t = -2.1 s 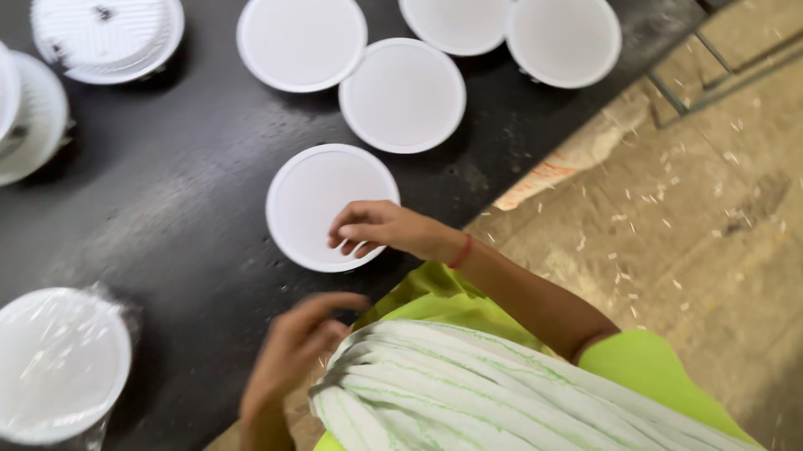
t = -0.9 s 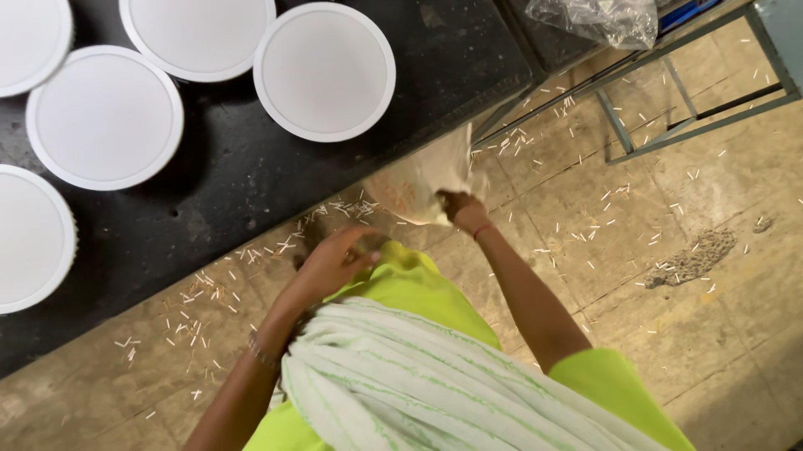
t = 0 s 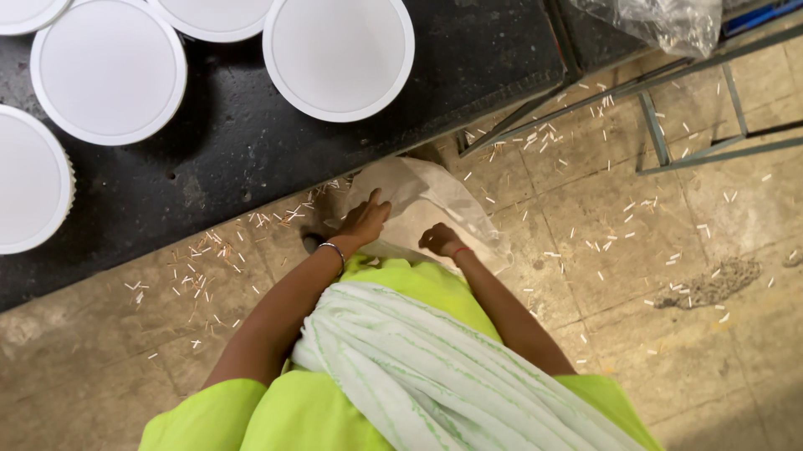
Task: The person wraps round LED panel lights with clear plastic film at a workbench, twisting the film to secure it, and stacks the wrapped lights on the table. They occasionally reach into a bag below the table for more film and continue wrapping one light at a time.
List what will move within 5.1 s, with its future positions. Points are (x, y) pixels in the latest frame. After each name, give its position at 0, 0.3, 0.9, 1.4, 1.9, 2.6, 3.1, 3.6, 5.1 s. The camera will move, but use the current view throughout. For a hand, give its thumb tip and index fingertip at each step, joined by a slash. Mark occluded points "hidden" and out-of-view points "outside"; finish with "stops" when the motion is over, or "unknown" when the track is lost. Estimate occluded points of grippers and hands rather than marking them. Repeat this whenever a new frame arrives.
clear plastic bag: hidden hidden (511, 125) (550, 132) (328, 149) (49, 337) outside outside outside
white sack with orange print: (424, 210) (411, 200) (441, 176) (437, 169) stops
left hand: (383, 225)/(386, 214) (367, 212)/(355, 191) (412, 213)/(405, 184) (415, 177)/(415, 139) (199, 158)/(212, 137) outside outside outside outside
right hand: (411, 241)/(409, 246) (418, 218)/(441, 193) (505, 135)/(521, 126) (605, 131)/(610, 115) (397, 105)/(392, 87) (77, 278)/(52, 289) outside outside outside

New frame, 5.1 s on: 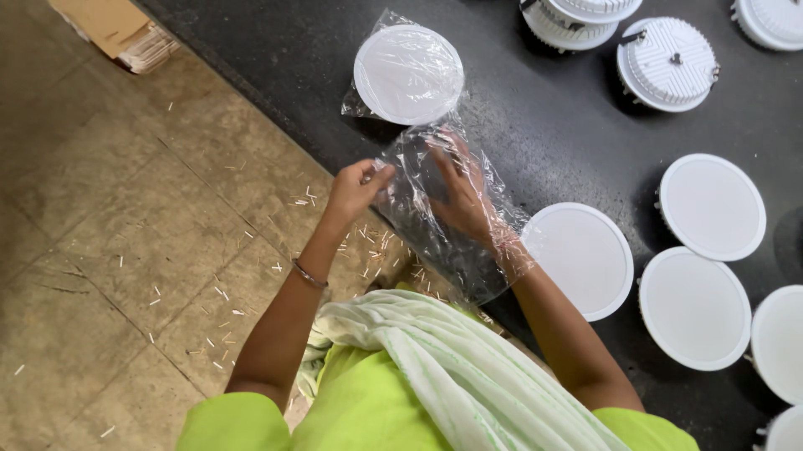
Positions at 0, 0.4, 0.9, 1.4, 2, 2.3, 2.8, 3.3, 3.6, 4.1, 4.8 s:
round white LED panel light: (576, 261) (576, 261) (576, 261) (565, 252) (549, 275) (533, 282) (536, 244) (520, 227) (517, 206) (509, 171) (531, 238)
clear plastic bag: (445, 210) (422, 196) (420, 186) (424, 190) (438, 200) (456, 205) (496, 172) (493, 178) (507, 189) (510, 186) (550, 204)
left hand: (387, 163)/(378, 160) (396, 172)/(366, 136) (439, 239)/(456, 210) (458, 218)/(459, 192) (503, 224)/(497, 200) (527, 248)/(522, 219) (540, 243)/(541, 219) (555, 243)/(561, 217) (568, 254)/(579, 228) (446, 215)/(482, 179) (508, 216)/(511, 193)
right hand: (421, 206)/(432, 146) (453, 255)/(470, 209) (566, 315)/(568, 269) (625, 292)/(596, 262) (614, 234)/(600, 244) (584, 261)/(567, 264) (589, 268)/(575, 251) (568, 257)/(562, 241) (562, 234)/(553, 222) (548, 199)/(543, 186) (660, 209)/(649, 195)

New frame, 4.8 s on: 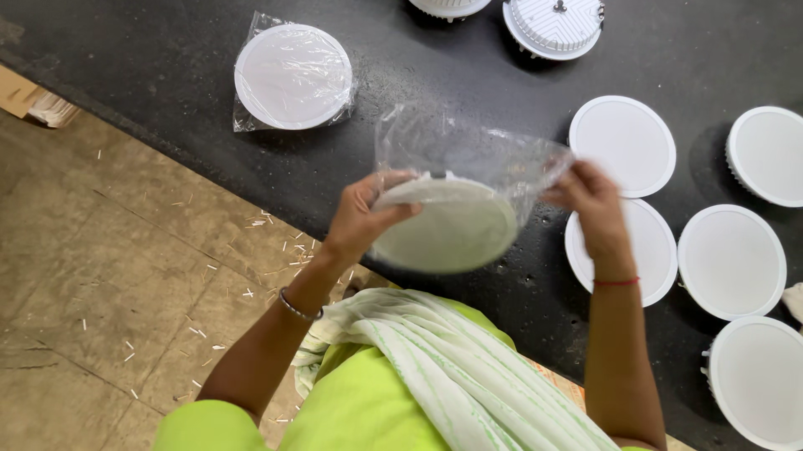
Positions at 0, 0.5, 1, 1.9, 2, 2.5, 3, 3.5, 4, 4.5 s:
round white LED panel light: (444, 224) (451, 252) (458, 254) (461, 256) (464, 262) (454, 254) (454, 256) (452, 256) (447, 149) (271, 42)
clear plastic bag: (458, 185) (466, 228) (472, 240) (482, 246) (493, 251) (466, 244) (458, 249) (453, 251) (449, 148) (266, 39)
left hand: (416, 208)/(417, 182) (448, 203)/(444, 201) (472, 197)/(469, 185) (479, 222)/(511, 199) (512, 269)/(537, 212) (488, 198)/(489, 189) (447, 203)/(463, 202) (447, 202)/(464, 202) (344, 136)/(343, 121) (243, 170)/(243, 161)
right hand: (562, 168)/(553, 155) (485, 216)/(465, 202) (481, 201)/(471, 208) (486, 203)/(469, 198) (488, 206)/(470, 199) (491, 199)/(468, 195) (486, 201)/(471, 206) (495, 231)/(476, 217) (503, 152)/(518, 120) (298, 91)/(287, 85)

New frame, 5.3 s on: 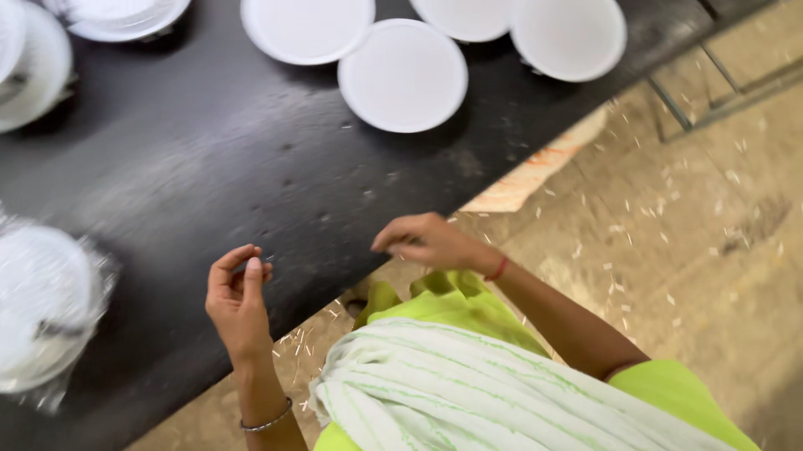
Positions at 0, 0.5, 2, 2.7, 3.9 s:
white sack with orange print: (540, 169) (562, 148) (594, 164) (632, 154) (639, 129)
left hand: (254, 261)/(251, 250) (525, 244)/(526, 235) (544, 164)/(550, 151) (587, 153)/(600, 117) (527, 103)/(560, 85)
right hand: (391, 251)/(377, 247) (573, 161)/(571, 151) (586, 216)/(576, 216) (597, 157)/(604, 165) (630, 47)/(613, 55)

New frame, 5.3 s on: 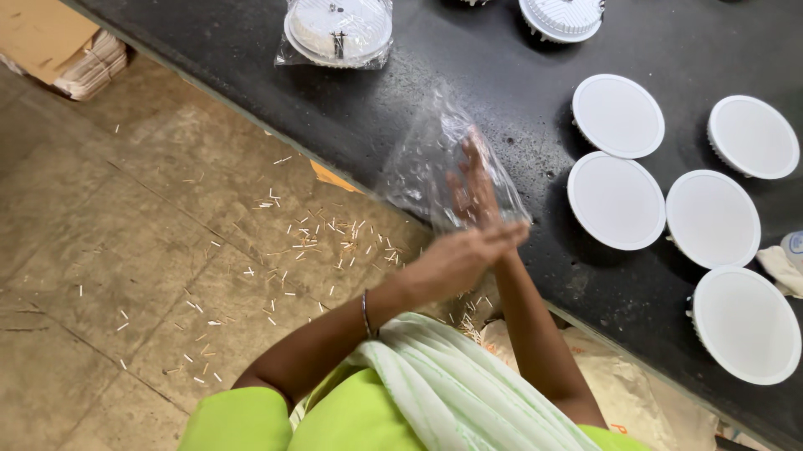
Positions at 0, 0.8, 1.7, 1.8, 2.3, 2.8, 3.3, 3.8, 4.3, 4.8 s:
round white LED panel light: (616, 200) (616, 200) (616, 200) (615, 200) (610, 203) (535, 221) (516, 183) (483, 141) (483, 137) (531, 208)
clear plastic bag: (452, 163) (449, 163) (433, 155) (432, 148) (447, 146) (461, 162) (485, 151) (480, 144) (485, 153) (537, 188)
left hand: (477, 257)/(530, 224) (385, 126)/(377, 134) (463, 207)/(476, 163) (459, 197)/(471, 164) (493, 170)/(480, 146) (522, 203)/(513, 176) (554, 204)/(554, 177) (523, 209)/(531, 169) (479, 174)/(502, 157) (515, 179)/(517, 163)
right hand: (455, 176)/(474, 137) (492, 183)/(517, 149) (620, 254)/(621, 217) (638, 245)/(630, 215) (661, 183)/(648, 187) (577, 210)/(565, 210) (558, 193)/(546, 186) (519, 175)/(512, 164) (520, 175)/(516, 155) (582, 182)/(562, 178)

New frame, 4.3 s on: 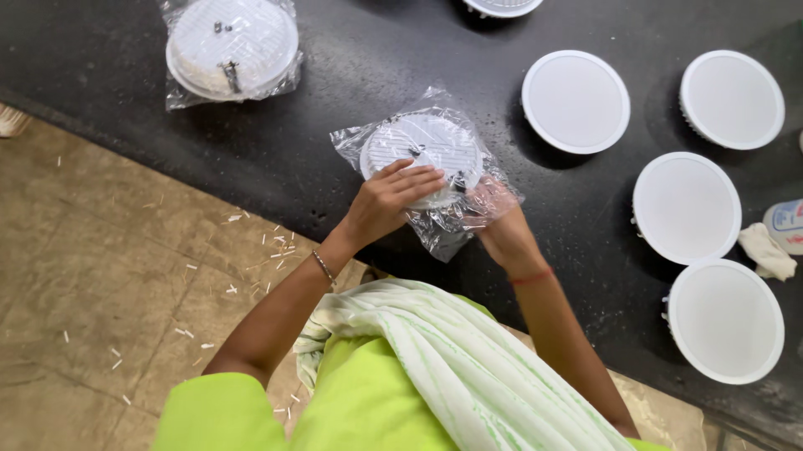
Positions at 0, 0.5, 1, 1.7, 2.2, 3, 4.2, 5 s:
round white LED panel light: (422, 160) (482, 248) (487, 255) (483, 252) (488, 252) (487, 257) (476, 228) (373, 43)
clear plastic bag: (429, 173) (498, 217) (501, 240) (496, 244) (501, 243) (494, 248) (474, 224) (374, 43)
left hand: (427, 197)/(447, 180) (460, 212)/(461, 190) (477, 201)/(476, 189) (484, 208)/(495, 200) (491, 213)/(504, 198) (493, 200)/(490, 189) (435, 171)/(447, 142) (393, 191)/(404, 171)
right hand: (472, 194)/(466, 167) (535, 203)/(516, 195) (503, 214)/(490, 208) (502, 200)/(490, 195) (502, 207)/(485, 192) (511, 204)/(494, 202) (509, 191)/(513, 183) (425, 208)/(415, 198)

